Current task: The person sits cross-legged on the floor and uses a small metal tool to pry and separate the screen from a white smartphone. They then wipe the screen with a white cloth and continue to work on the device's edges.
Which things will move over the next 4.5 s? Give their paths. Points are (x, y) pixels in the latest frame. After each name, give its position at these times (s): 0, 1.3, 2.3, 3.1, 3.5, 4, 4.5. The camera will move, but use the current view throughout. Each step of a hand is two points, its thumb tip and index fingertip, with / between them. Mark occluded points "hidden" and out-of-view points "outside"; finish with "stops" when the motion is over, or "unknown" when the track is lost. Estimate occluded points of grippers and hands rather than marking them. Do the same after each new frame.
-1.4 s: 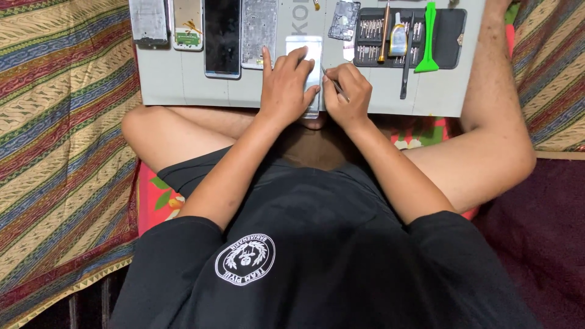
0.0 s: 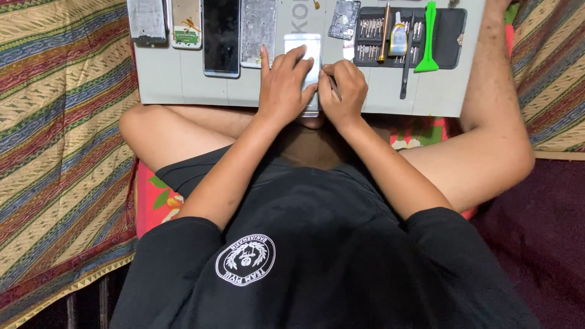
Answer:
metal tweezers: (333, 83) (332, 83) (330, 84) (332, 78) (330, 85) (329, 83) (329, 97)
left hand: (314, 85)/(309, 62) (312, 87)/(310, 62) (312, 88)/(308, 64) (312, 86)/(309, 62) (312, 88)/(311, 63) (310, 98)/(310, 68) (308, 100)/(310, 72)
right hand: (325, 73)/(327, 75) (325, 70)/(326, 73) (323, 69)/(324, 71) (325, 60)/(324, 64) (324, 65)/(324, 69) (324, 64)/(322, 71) (323, 77)/(321, 82)

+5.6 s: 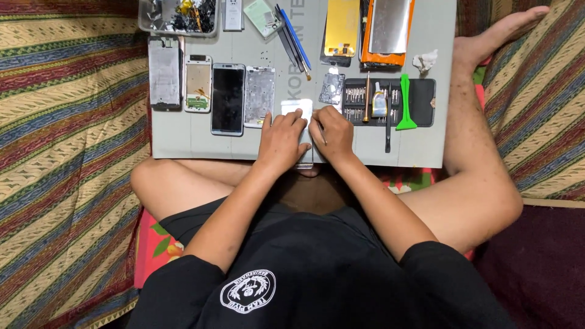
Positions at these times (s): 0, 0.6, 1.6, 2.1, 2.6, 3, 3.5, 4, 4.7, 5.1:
white smartphone: (296, 133) (296, 133) (295, 132) (305, 129) stops
metal tweezers: (321, 131) (320, 149) (318, 132) (363, 128) (341, 128) (342, 122) (340, 125) (341, 127) (334, 146) (335, 156)
left hand: (305, 148)/(303, 123) (304, 148)/(303, 123) (305, 147)/(302, 122) (317, 142)/(312, 118) (322, 140)/(317, 118) (323, 141)/(317, 121) (322, 138)/(317, 121) stops
right hand: (316, 115)/(313, 121) (314, 131)/(313, 138) (313, 116)/(311, 121) (357, 109)/(347, 113) (326, 116)/(332, 116) (327, 111)/(331, 112) (327, 111)/(332, 118) (329, 113)/(333, 122) (328, 127)/(330, 134) (327, 138)/(332, 145)

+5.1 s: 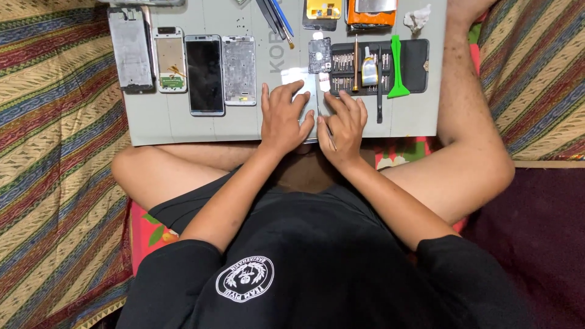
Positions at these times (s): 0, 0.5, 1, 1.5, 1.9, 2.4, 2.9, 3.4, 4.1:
metal tweezers: (328, 133) (327, 127) (331, 122) stops
right hand: (319, 114)/(324, 122) (318, 108)/(322, 116) (320, 105)/(325, 113) (319, 100)/(323, 106) (319, 103)/(323, 110) (318, 100)/(323, 106) stops

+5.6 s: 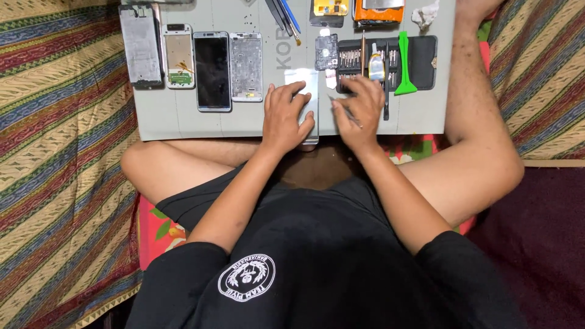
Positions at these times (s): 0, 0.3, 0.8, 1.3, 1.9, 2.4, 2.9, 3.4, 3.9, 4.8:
metal tweezers: (348, 114) (341, 112) (341, 103) (343, 105) (360, 106) (349, 99) (339, 106) stops
left hand: (311, 112)/(309, 99) (311, 113)/(309, 99) (308, 112)/(307, 98) (307, 113)/(306, 100) (309, 114)/(307, 101) (308, 114)/(316, 97) (308, 115)/(309, 81) stops
right hand: (333, 98)/(336, 105) (321, 110)/(327, 105) (325, 105)/(328, 95) (326, 108)/(330, 96) (342, 92)/(346, 83) (345, 99)/(349, 87) (336, 105)/(335, 107) (335, 102)/(334, 107) stops

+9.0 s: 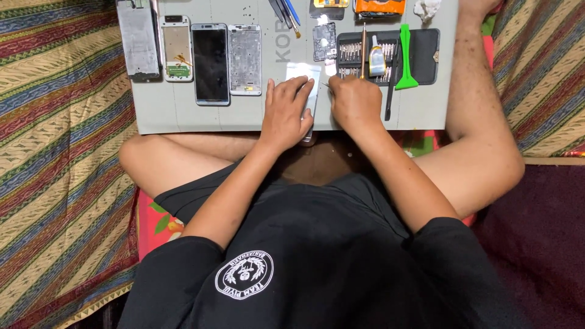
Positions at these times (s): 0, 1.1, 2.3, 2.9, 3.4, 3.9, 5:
left hand: (308, 109)/(312, 80) (320, 115)/(311, 80) (310, 126)/(303, 82) stops
right hand: (340, 89)/(336, 92) (337, 90)/(333, 93) (335, 97)/(331, 97) (334, 97)/(331, 100) (335, 94)/(331, 94) (331, 97)/(327, 91) (338, 84)/(336, 81)

